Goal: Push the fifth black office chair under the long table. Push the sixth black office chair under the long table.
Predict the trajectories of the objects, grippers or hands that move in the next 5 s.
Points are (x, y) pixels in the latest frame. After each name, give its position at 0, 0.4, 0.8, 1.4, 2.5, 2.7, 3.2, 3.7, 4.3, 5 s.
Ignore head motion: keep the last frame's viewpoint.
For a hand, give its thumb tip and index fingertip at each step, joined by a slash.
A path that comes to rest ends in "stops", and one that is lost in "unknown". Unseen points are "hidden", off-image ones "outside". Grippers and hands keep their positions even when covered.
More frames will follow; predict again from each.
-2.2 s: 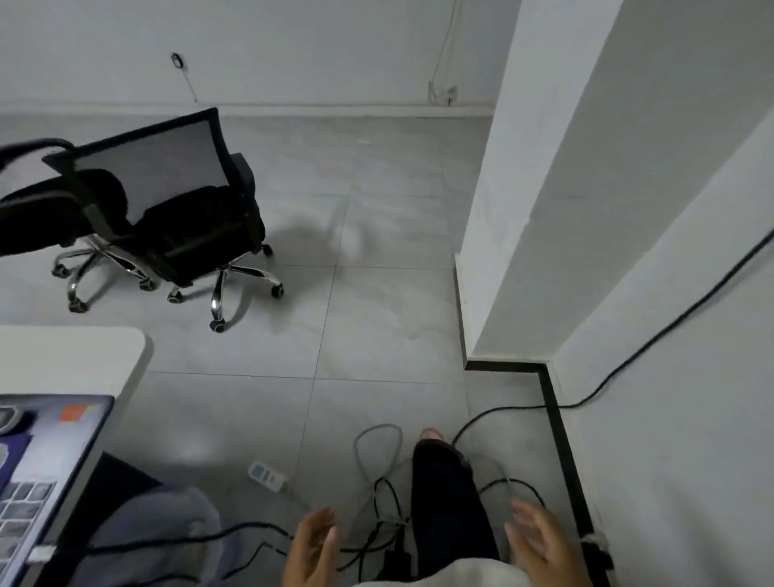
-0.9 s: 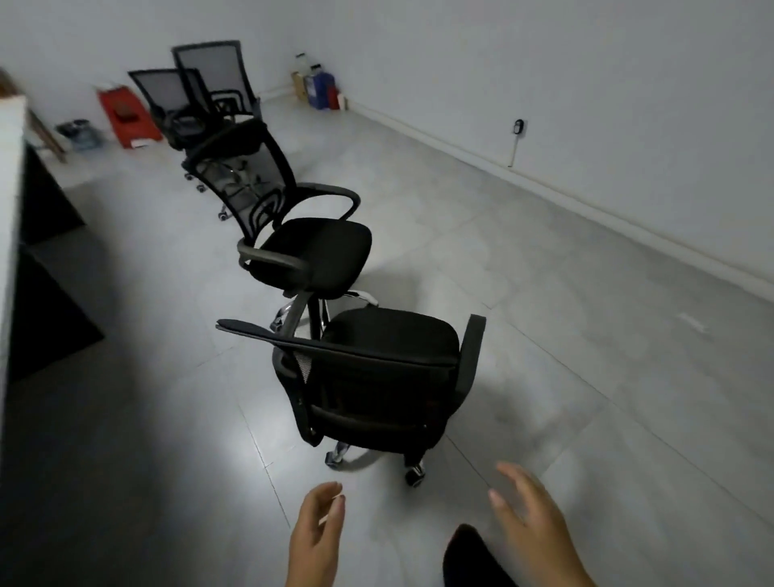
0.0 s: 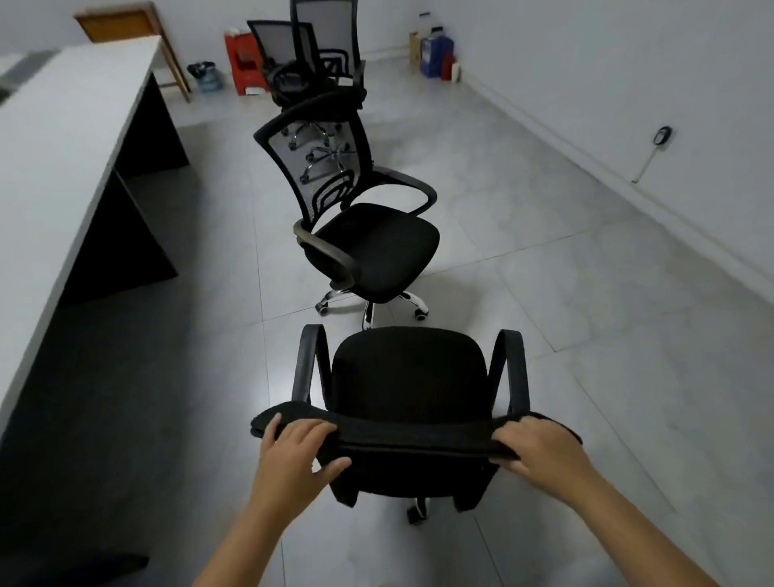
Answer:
black mesh office chair: (411, 405) (411, 402) (426, 399) (419, 407) (279, 386) (249, 382) (201, 379) (142, 388) (104, 379) (135, 318)
left hand: (354, 449)/(330, 444) (419, 460)/(397, 433) (487, 443)/(456, 477) (508, 447)/(482, 493) (298, 394)/(273, 410) (273, 383)/(243, 394) (203, 370)/(166, 382) (94, 350)/(63, 370) outside/(12, 375) (85, 284)/(84, 287)
right hand: (499, 486)/(503, 459) (542, 423)/(543, 396) (553, 371)/(560, 362) (549, 376)/(547, 347) (333, 305)/(339, 284) (298, 294)/(290, 271) (192, 273)/(220, 273) (139, 285)/(118, 273) (87, 285)/(64, 267) (113, 259)/(102, 248)

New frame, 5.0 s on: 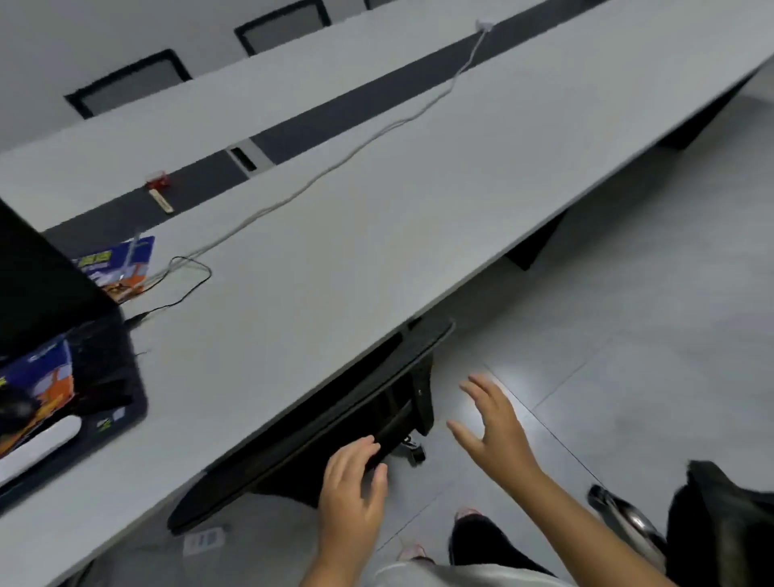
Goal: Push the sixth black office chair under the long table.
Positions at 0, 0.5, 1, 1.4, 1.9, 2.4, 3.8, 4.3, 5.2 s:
black mesh office chair: (726, 533) (726, 533) (726, 533) (726, 533) (726, 533) (726, 533) outside outside outside
left hand: (380, 462)/(379, 451) (544, 465)/(555, 449) (653, 348)/(667, 334) (689, 229)/(704, 215) outside outside outside outside unknown
right hand: (448, 421)/(457, 384) (706, 580)/(722, 565) outside outside outside outside outside outside outside

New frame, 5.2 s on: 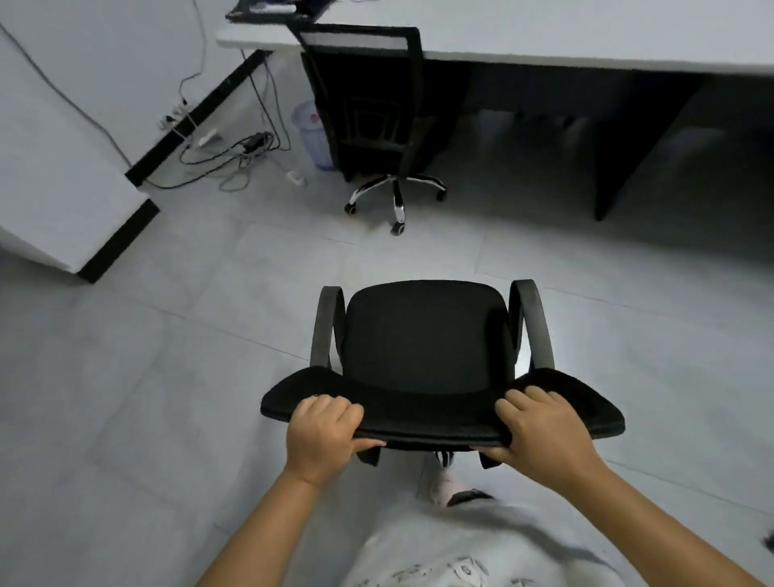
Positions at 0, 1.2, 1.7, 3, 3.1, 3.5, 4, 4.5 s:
black mesh office chair: (429, 369) (517, 217) (546, 161) (605, 93) (604, 84) (604, 80) (609, 88) (615, 66)
left hand: (388, 419)/(353, 417) (499, 183)/(464, 203) (518, 154)/(504, 132) (596, 111)/(594, 91) (587, 104)/(585, 83) (566, 97)/(568, 74) (561, 119)/(562, 97) (589, 90)/(586, 69)
right hand: (479, 464)/(511, 436) (551, 203)/(580, 234) (575, 174)/(603, 166) (667, 99)/(701, 82) (662, 66)/(690, 79) (638, 71)/(661, 83) (656, 63)/(671, 90) (659, 58)/(688, 53)

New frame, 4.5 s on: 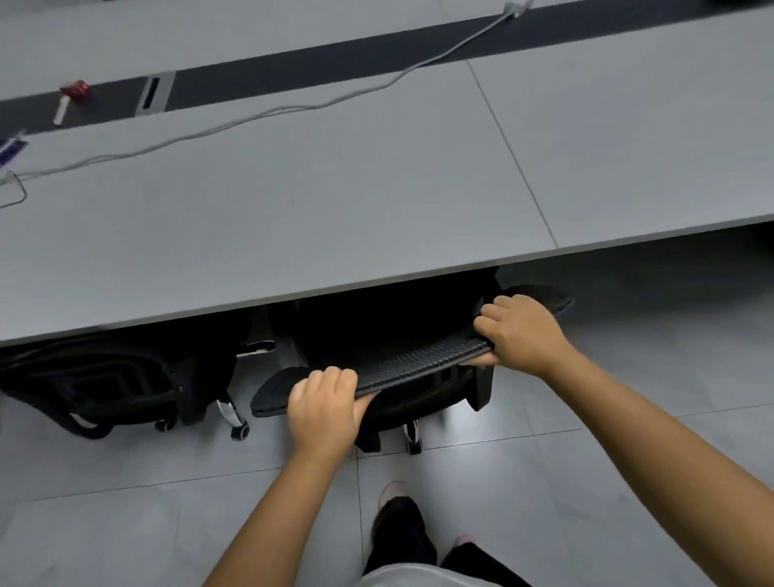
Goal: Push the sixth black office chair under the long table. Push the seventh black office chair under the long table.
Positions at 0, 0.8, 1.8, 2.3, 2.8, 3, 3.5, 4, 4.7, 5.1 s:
black mesh office chair: (393, 357) (396, 342) (422, 336) stops
left hand: (367, 413)/(346, 401) (333, 347)/(313, 328) outside outside outside unknown
right hand: (454, 356)/(495, 334) (402, 290)/(450, 292) outside outside unknown

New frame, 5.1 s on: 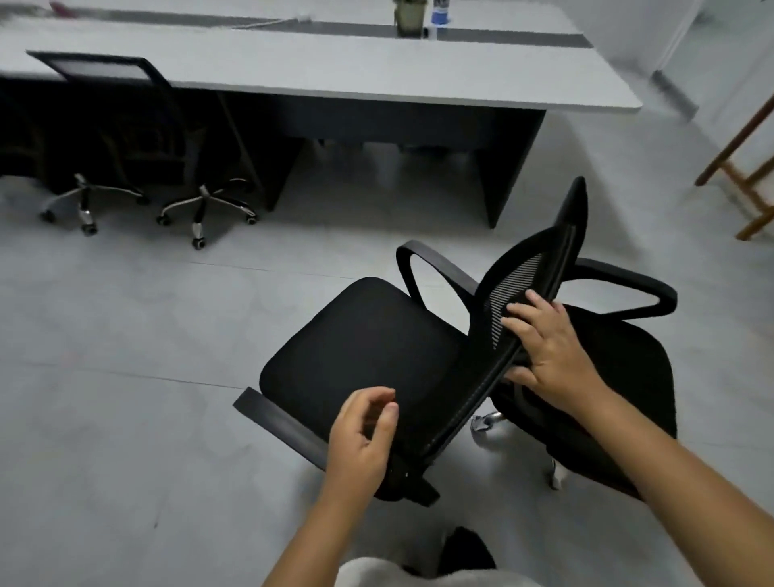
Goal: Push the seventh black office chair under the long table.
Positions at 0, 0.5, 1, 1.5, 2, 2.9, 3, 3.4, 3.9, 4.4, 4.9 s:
black mesh office chair: (405, 369) (374, 360) (374, 349) (384, 287) (361, 245) (318, 165) (309, 156) (274, 134) (260, 105) (258, 81) (253, 78)
left hand: (391, 404)/(401, 395) (366, 403)/(347, 407) (348, 313)/(299, 345) (343, 218)/(301, 239) (293, 152)/(267, 181) (270, 103)/(248, 107) (261, 81)/(239, 95) (228, 81)/(208, 74) (217, 75)/(203, 56) (218, 30)/(209, 56) (227, 49)/(224, 48)
right hand: (488, 364)/(508, 327) (426, 370)/(432, 351) (418, 298)/(453, 305) (396, 209)/(430, 225) (342, 157)/(375, 176) (308, 117)/(331, 105) (299, 108)/(321, 97) (259, 79)/(281, 81) (245, 38)/(269, 63) (249, 30)/(270, 50) (261, 50)/(274, 49)

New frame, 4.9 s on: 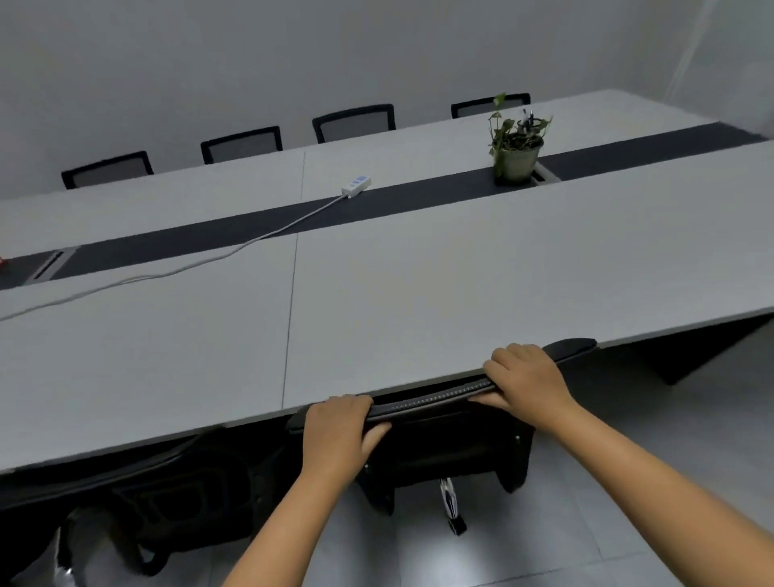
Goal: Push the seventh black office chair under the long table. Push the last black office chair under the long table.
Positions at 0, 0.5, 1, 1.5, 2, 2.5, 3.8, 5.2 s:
black mesh office chair: (441, 436) (423, 410) stops
left hand: (392, 417)/(372, 403) outside outside outside outside unknown
right hand: (466, 391)/(500, 382) outside unknown

